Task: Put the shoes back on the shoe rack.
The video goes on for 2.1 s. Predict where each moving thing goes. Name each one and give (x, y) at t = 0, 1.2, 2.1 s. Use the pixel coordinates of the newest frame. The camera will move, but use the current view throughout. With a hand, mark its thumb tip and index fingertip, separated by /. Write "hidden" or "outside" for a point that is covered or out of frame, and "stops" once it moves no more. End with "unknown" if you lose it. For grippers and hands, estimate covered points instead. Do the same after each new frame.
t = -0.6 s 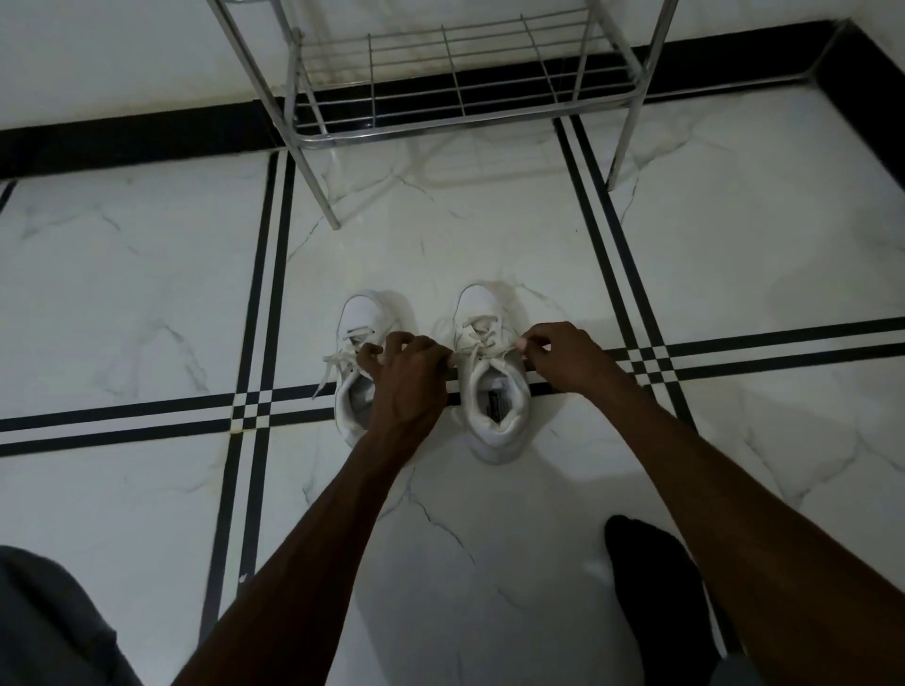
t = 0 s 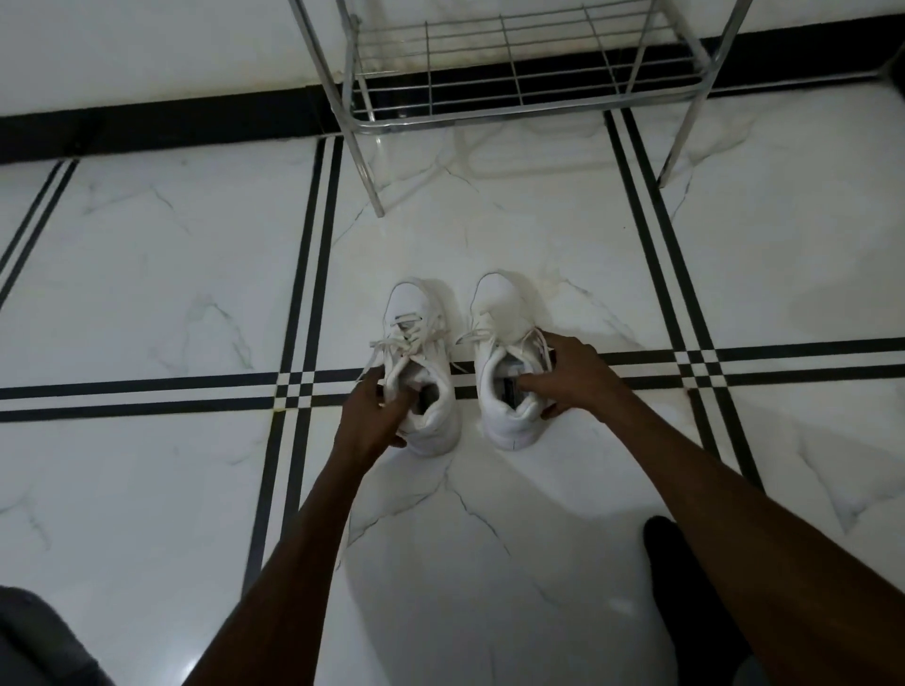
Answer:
white lace-up sneaker: (420, 365) (453, 16) outside
white lace-up sneaker: (509, 359) outside outside
left hand: (414, 381)/(404, 377) (429, 34)/(409, 15) outside
right hand: (518, 381)/(522, 361) outside outside

